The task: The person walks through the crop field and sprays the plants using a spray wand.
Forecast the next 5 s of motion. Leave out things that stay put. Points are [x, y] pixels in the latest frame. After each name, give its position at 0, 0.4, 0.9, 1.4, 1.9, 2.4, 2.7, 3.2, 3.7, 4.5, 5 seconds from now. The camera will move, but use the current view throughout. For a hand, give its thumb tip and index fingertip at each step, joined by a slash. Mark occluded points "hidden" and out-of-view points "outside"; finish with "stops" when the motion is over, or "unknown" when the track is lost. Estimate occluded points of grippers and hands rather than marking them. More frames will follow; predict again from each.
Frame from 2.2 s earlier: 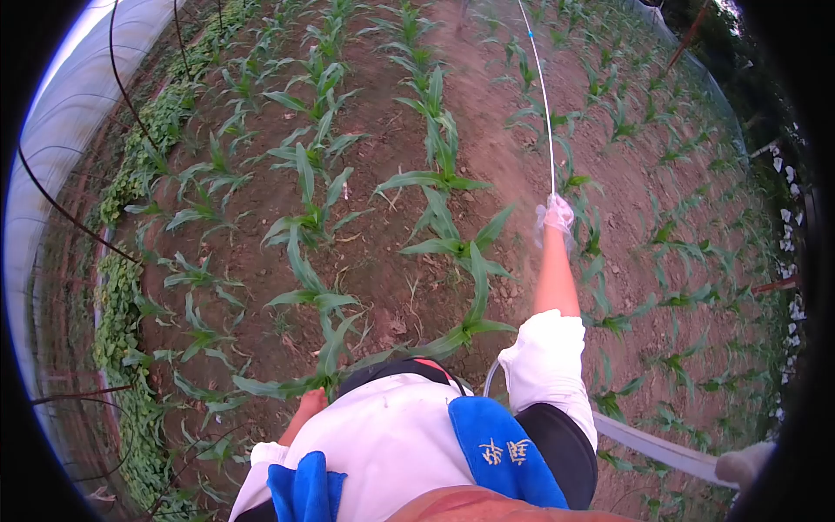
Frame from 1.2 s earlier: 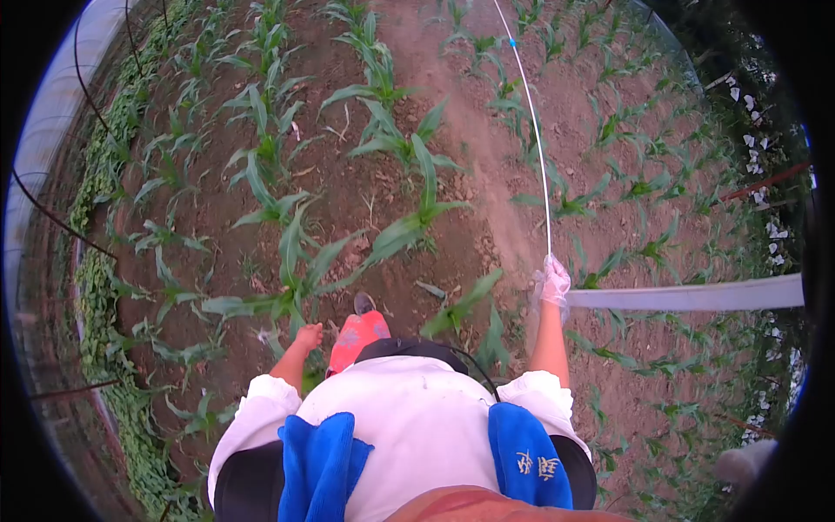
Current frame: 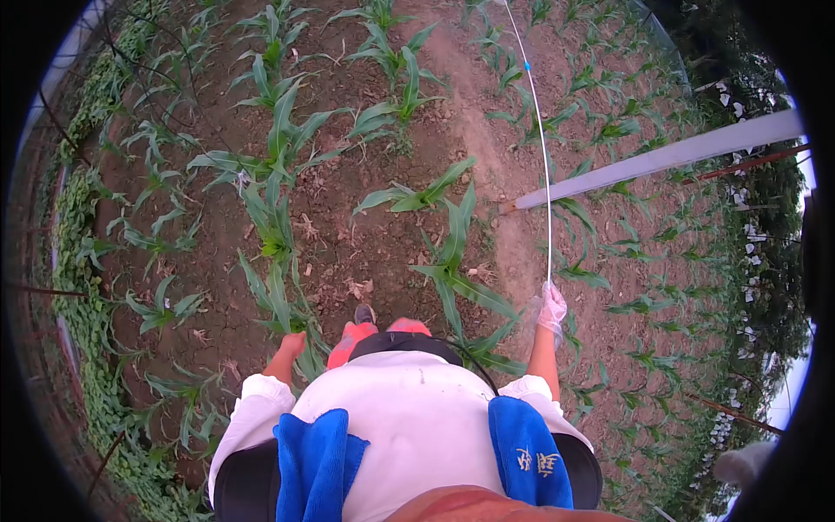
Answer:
long metal spray wand with blue connector: [541, 133] [570, 193] [604, 289] [600, 348] [591, 407] [587, 448] [576, 455] [544, 452] [536, 441] [503, 420] [430, 436]
left hand: [306, 336]/[302, 340] [328, 361]/[327, 357] [371, 423]/[366, 419] [387, 445]/[386, 446] [380, 474]/[379, 470] [438, 499]/[434, 501] [438, 512]/[433, 513] [429, 515]/[426, 513] [410, 513]/[408, 513] outside outside
right hand: [547, 286]/[548, 284] [560, 337]/[561, 333] [578, 412]/[580, 407] [574, 459]/[576, 454] [565, 497]/[569, 492] [561, 516]/[565, 511] [563, 513]/[564, 508] outside [546, 501]/[545, 502] [520, 446]/[521, 437] [483, 449]/[484, 439]

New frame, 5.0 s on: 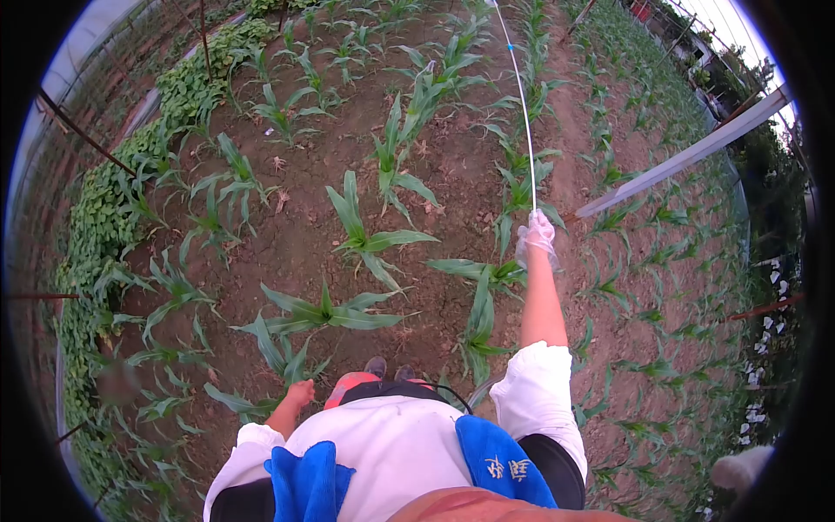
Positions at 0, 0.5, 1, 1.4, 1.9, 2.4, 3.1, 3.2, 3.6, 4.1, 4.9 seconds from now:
long metal spray wand with blue connector: [524, 104] [516, 128] [530, 224] [515, 329] [488, 404] [432, 444] [404, 491] [405, 497] outside outside outside
left hand: [311, 382]/[313, 389] [309, 377]/[311, 385] [331, 379]/[329, 388] [349, 438]/[349, 433] [332, 468]/[326, 473] [292, 500]/[288, 500] [289, 511]/[288, 515] [287, 512]/[287, 516] outside outside outside
right hand: [532, 215]/[535, 210] [530, 257]/[532, 251] [538, 388]/[542, 379] [515, 471]/[519, 464] [495, 521]/[499, 514] outside outside outside outside outside outside

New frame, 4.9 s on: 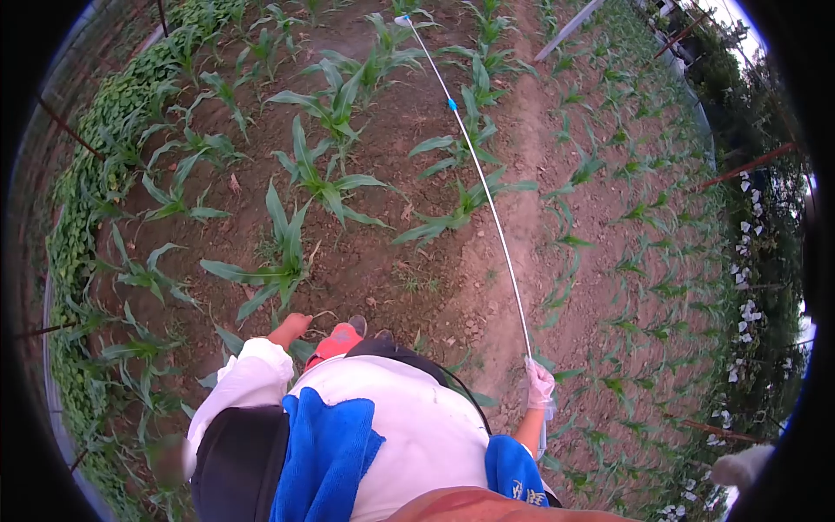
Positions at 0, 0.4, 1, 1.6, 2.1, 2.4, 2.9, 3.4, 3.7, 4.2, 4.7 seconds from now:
long metal spray wand with blue connector: [484, 183] [535, 253] [546, 224] [533, 121] [553, 114] [590, 141] [607, 135] [592, 167] [589, 195] [596, 260] [587, 344]
left hand: [309, 324]/[307, 325] [337, 313]/[332, 321] [347, 306]/[343, 311] [289, 334]/[292, 341] [291, 339]/[291, 344] [294, 339]/[296, 345] [295, 345]/[294, 350] [297, 340]/[296, 344] [305, 318]/[304, 324] [321, 345]/[317, 354] [316, 401]/[312, 404]
right hand: [531, 366]/[532, 364] [552, 448]/[546, 464] [537, 387]/[535, 406] [536, 240]/[532, 251] [544, 210]/[539, 219] [568, 223]/[565, 228] [574, 205]/[570, 206] [559, 261]/[558, 260] [553, 309]/[552, 309] [540, 391]/[540, 388] [519, 458]/[519, 455]

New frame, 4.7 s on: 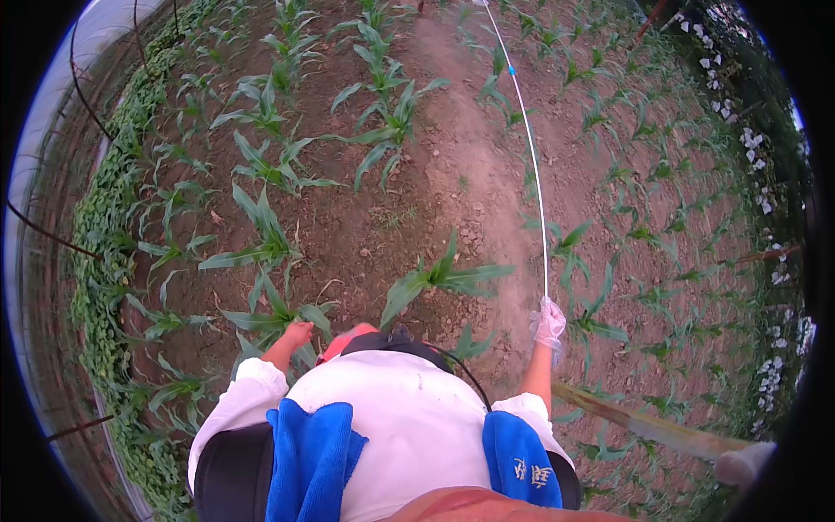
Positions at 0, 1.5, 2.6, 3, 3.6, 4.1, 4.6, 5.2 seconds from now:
long metal spray wand with blue connector: [531, 144] [575, 388] [547, 493] [558, 519] outside outside outside outside
left hand: [313, 323]/[313, 331] [351, 481]/[352, 484] outside/[348, 521] outside outside outside outside outside
right hand: [545, 302]/[545, 301] [545, 492]/[542, 493] outside outside outside outside outside outside

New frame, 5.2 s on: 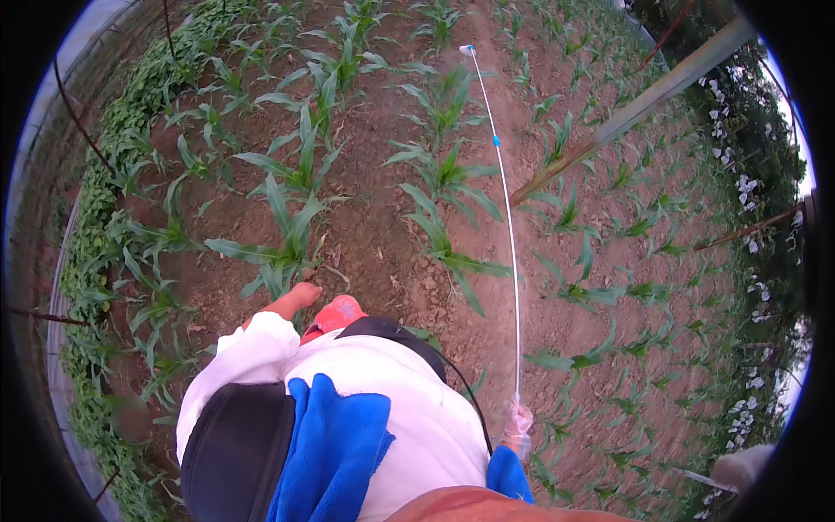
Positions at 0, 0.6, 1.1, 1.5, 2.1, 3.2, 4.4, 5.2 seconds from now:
long metal spray wand with blue connector: [509, 218] [469, 105] [448, 53] [457, 15] outside [400, 8] [404, 163] [377, 279]
left hand: [317, 296]/[316, 297] [290, 293]/[289, 292] [268, 280]/[271, 286] [279, 221]/[281, 227] [282, 236]/[277, 238] [284, 214]/[287, 221] [284, 362]/[286, 364] [285, 426]/[288, 430]
right hand: [515, 400]/[511, 413] [496, 241]/[494, 252] [471, 149]/[468, 158] [471, 80]/[469, 86] [443, 41]/[442, 42] [436, 74]/[436, 75] [468, 322]/[468, 316] [452, 457]/[452, 447]

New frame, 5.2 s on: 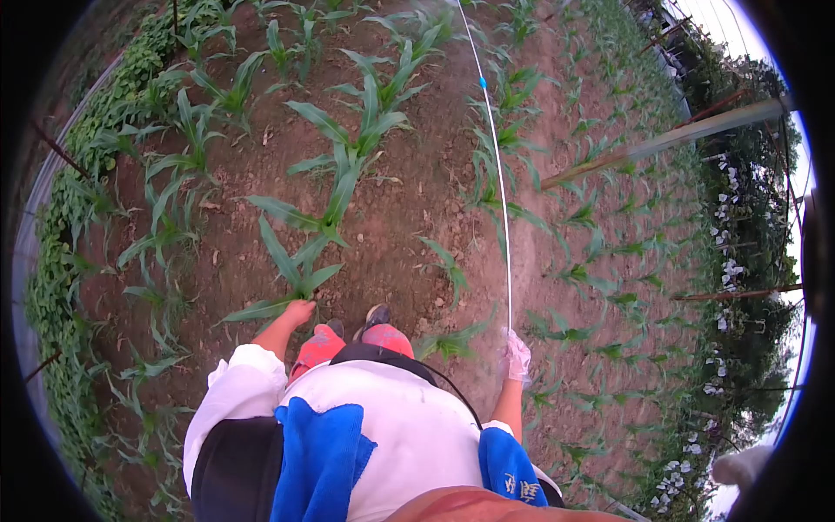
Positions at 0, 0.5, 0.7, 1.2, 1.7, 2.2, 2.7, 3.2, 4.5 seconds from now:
long metal spray wand with blue connector: [497, 158] [487, 230] [483, 266] [470, 331] [428, 378] [411, 426] [408, 483] [389, 518] outside
left hand: [317, 301]/[315, 308] [283, 376]/[281, 370] [317, 372]/[316, 377] [286, 428]/[287, 423] [281, 453]/[279, 451] [275, 484]/[274, 482] outside/[275, 518] outside outside
right hand: [510, 340]/[510, 332] [500, 397]/[499, 390] [493, 424]/[492, 418] [483, 463]/[483, 458] [445, 505]/[444, 499] outside outside outside outside

